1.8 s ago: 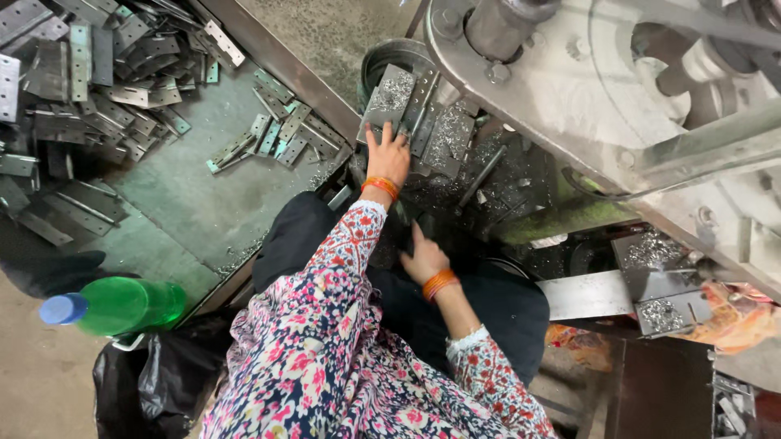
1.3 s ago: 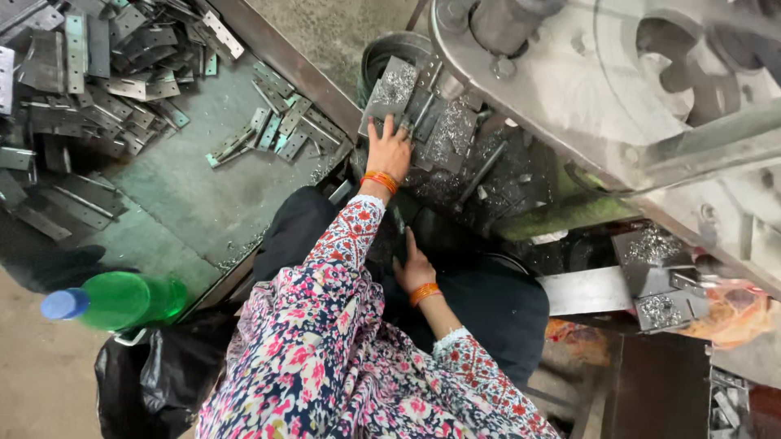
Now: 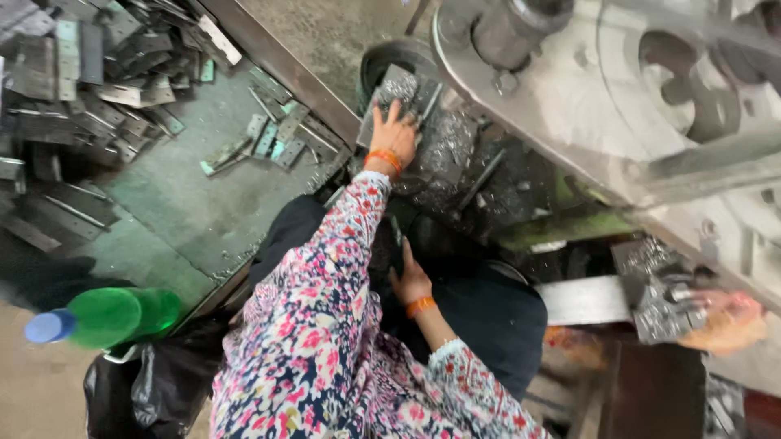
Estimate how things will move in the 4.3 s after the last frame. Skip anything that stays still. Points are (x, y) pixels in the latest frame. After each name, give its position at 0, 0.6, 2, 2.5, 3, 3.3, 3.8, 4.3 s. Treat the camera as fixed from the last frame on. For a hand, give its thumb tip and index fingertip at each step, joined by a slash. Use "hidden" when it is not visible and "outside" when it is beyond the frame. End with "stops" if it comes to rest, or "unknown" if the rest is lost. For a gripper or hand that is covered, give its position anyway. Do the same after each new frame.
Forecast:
bent metal lever with dark grip: (395, 232) (400, 222) (404, 217) (394, 235) (401, 224) (396, 232) (398, 228) (403, 221)
steel hinge: (428, 105) (410, 154) (414, 145) (410, 135) (409, 133) (413, 129) (417, 121) (418, 122)
left hand: (411, 136)/(417, 123) (392, 191)/(395, 177) (397, 181)/(400, 165) (405, 164)/(398, 159) (403, 162)/(400, 159) (402, 159)/(401, 150) (407, 147)/(408, 136) (405, 146)/(406, 141)
right hand: (389, 270)/(408, 237) (402, 255)/(414, 220) (418, 192)/(421, 167) (388, 272)/(407, 235) (399, 260)/(413, 224) (392, 269)/(409, 235) (394, 264)/(407, 230) (404, 255)/(414, 223)

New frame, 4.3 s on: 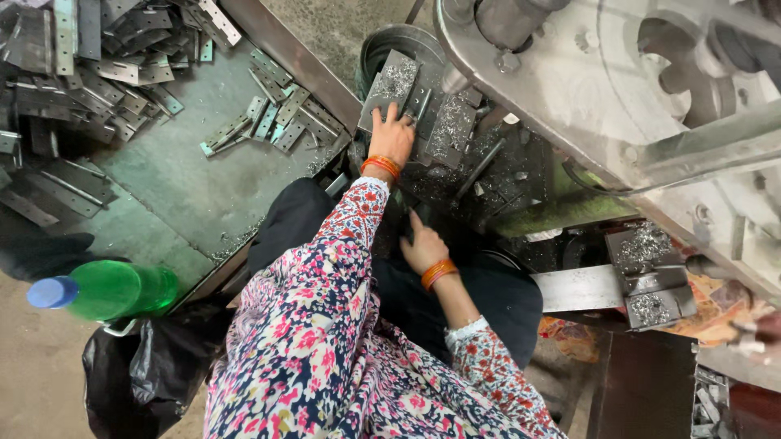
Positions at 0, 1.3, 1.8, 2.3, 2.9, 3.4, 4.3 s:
bent metal lever with dark grip: (403, 207) (397, 207) (393, 224) (392, 200) (390, 195) (388, 198) (397, 203)
steel hinge: (318, 122) (318, 122) (318, 122) (318, 122) (310, 134) (248, 181) (417, 111)
shiny bluish steel hinge: (289, 137) (289, 137) (289, 137) hidden hidden (209, 183) (216, 183)
left hand: (408, 132)/(408, 128) (406, 131)/(408, 120) (416, 123)/(418, 107) (309, 144)/(301, 120) (302, 150)/(314, 139) (242, 193)/(237, 177) (394, 159)/(393, 144)
right hand: (403, 241)/(414, 210) (398, 244)/(409, 212) (388, 261)/(403, 227) (396, 240)/(407, 207) stops

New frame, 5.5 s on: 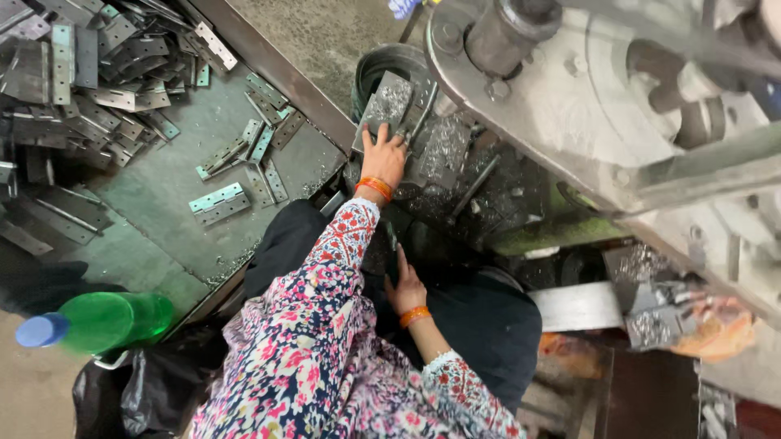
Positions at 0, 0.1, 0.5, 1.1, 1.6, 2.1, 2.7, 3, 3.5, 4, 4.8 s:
steel hinge: (422, 115) (422, 118) (420, 122) (424, 119) (426, 111) (408, 160) (424, 189) (428, 169) (410, 150) (410, 137) (418, 142)
left hand: (404, 152)/(406, 142) (404, 156)/(406, 147) (406, 146)/(404, 143) (409, 147)/(411, 138) (409, 141)/(410, 133) (389, 192)/(390, 181) (401, 181)/(395, 172) (390, 162)/(391, 135) (398, 170)/(396, 164) (402, 165)/(399, 159) (401, 163)/(402, 154)
right hand: (384, 278)/(403, 243) (387, 277)/(405, 242) (390, 278)/(404, 239) (399, 270)/(411, 236) (394, 272)/(407, 233) (396, 263)/(408, 226) (435, 204)/(448, 179) (441, 187)/(446, 173) (397, 249)/(413, 220) (388, 273)/(407, 235) (390, 275)/(409, 244)

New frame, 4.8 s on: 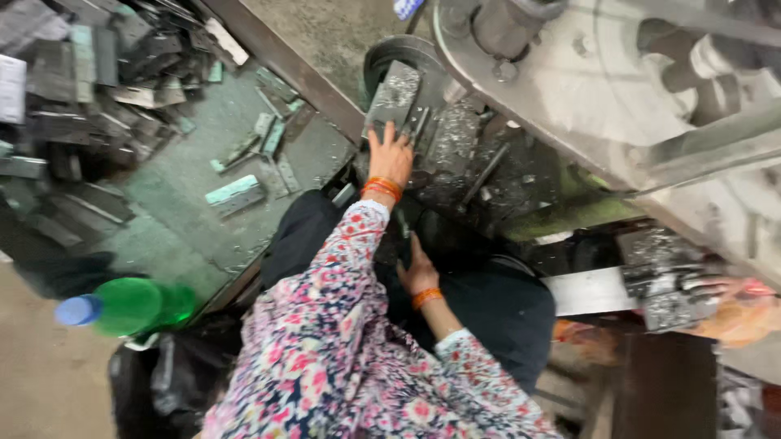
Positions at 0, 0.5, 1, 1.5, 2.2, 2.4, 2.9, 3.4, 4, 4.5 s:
bent metal lever with dark grip: (405, 228) (400, 218) (406, 211) (402, 213) (402, 213) (401, 214) (399, 221) (397, 204) (399, 205) (409, 208)
steel hinge: (420, 127) (416, 118) (422, 110) (425, 100) (424, 99) (424, 98) (417, 93) hidden hidden hidden
shiny bluish steel hinge: (234, 195) (234, 195) (234, 195) (234, 195) (234, 195) (234, 195) (234, 195) (231, 195) (270, 186) (426, 146)
left hand: (404, 149)/(404, 140) (405, 140)/(405, 132) (412, 130)/(409, 126) (412, 130)/(412, 120) (412, 127)/(410, 120) (414, 126)/(410, 122) (403, 133)/(404, 112) (255, 208)/(241, 186) (278, 184)/(272, 176) (405, 141)/(405, 123)
right hand: (397, 262)/(414, 230) (399, 256)/(413, 223) (408, 244)/(418, 212) (401, 254)/(415, 218) (403, 245)/(415, 214) (403, 249)/(414, 217) (398, 258)/(413, 224) (411, 245)/(421, 211) stops

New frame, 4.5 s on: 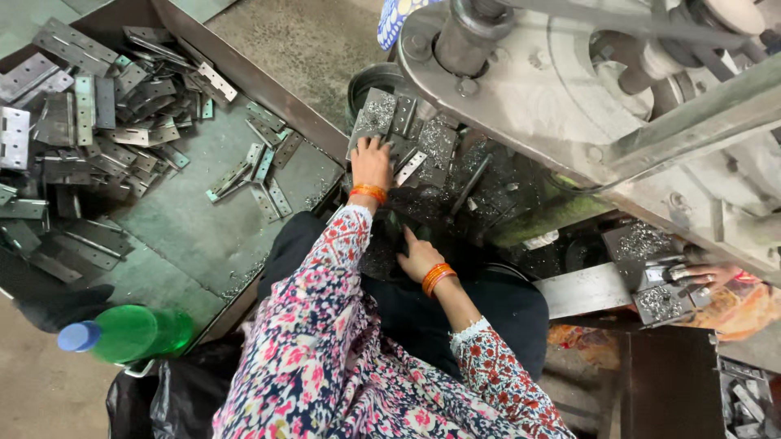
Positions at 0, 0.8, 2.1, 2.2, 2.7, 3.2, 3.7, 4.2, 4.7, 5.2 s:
bent metal lever with dark grip: (395, 223) (395, 227) (397, 234) (399, 231) (392, 242) (391, 237) (393, 228) (390, 237) (394, 222) (392, 225)
shiny bluish steel hinge: (404, 163) (400, 130) (402, 121) (402, 122) (398, 125) (399, 123) (397, 123) (401, 118) (395, 147) (391, 164)
left hand: (389, 163)/(387, 146) (399, 170)/(395, 167) (395, 169)/(393, 162) (395, 168)/(392, 163) (392, 163)/(393, 155) (396, 149)/(396, 144) (390, 157)/(390, 152) (396, 151)/(396, 143) (389, 182)/(385, 178) (383, 189)/(384, 177)
right hand: (400, 257)/(408, 223) (397, 258)/(405, 223) (395, 274)/(408, 236) (400, 269)/(411, 230) (393, 280)/(403, 246) (391, 276)/(403, 242) (398, 263)/(406, 229) (391, 276)/(403, 243) (399, 256)/(407, 223) (396, 258)/(405, 224)

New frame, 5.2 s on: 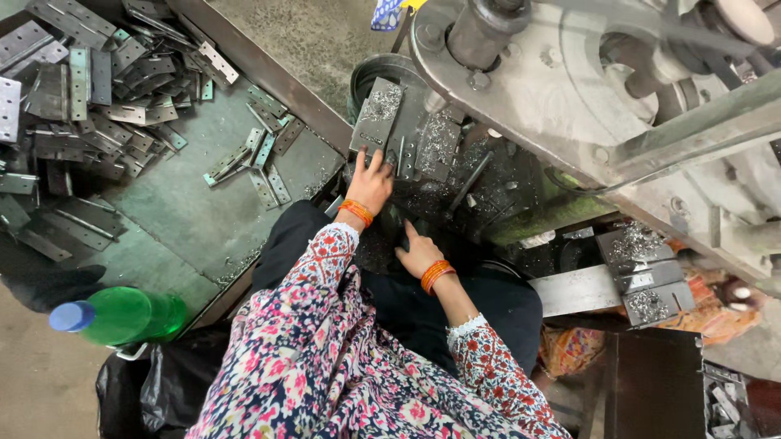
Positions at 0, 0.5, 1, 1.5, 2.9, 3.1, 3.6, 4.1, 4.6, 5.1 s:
bent metal lever with dark grip: (395, 217) (399, 215) (399, 215) (395, 232) (397, 233) (396, 224) (392, 234) (392, 212) stops
shiny bluish steel hinge: (400, 155) (431, 160) (404, 145) (403, 136) (415, 119) (412, 117) (411, 112) hidden hidden hidden
grey steel hinge: (271, 187) (271, 187) (271, 187) (271, 187) (271, 187) (271, 187) (271, 187) (271, 187) (268, 186) (246, 204)
left hand: (388, 180)/(390, 168) (405, 166)/(409, 155) (393, 175)/(393, 157) (396, 161)/(393, 159) (403, 142)/(403, 138) (402, 145)/(402, 137) (405, 139)/(404, 130) (329, 160)/(332, 143) (275, 206)/(261, 192) (254, 216)/(224, 196)
right hand: (397, 251)/(408, 217) (444, 175)/(450, 164) (408, 186)/(405, 161) (390, 267)/(405, 232) (390, 265)/(403, 232) (393, 264)/(406, 227) (386, 267)/(399, 235) (402, 252)/(409, 221) (401, 247)/(409, 215) (399, 248)/(405, 215)

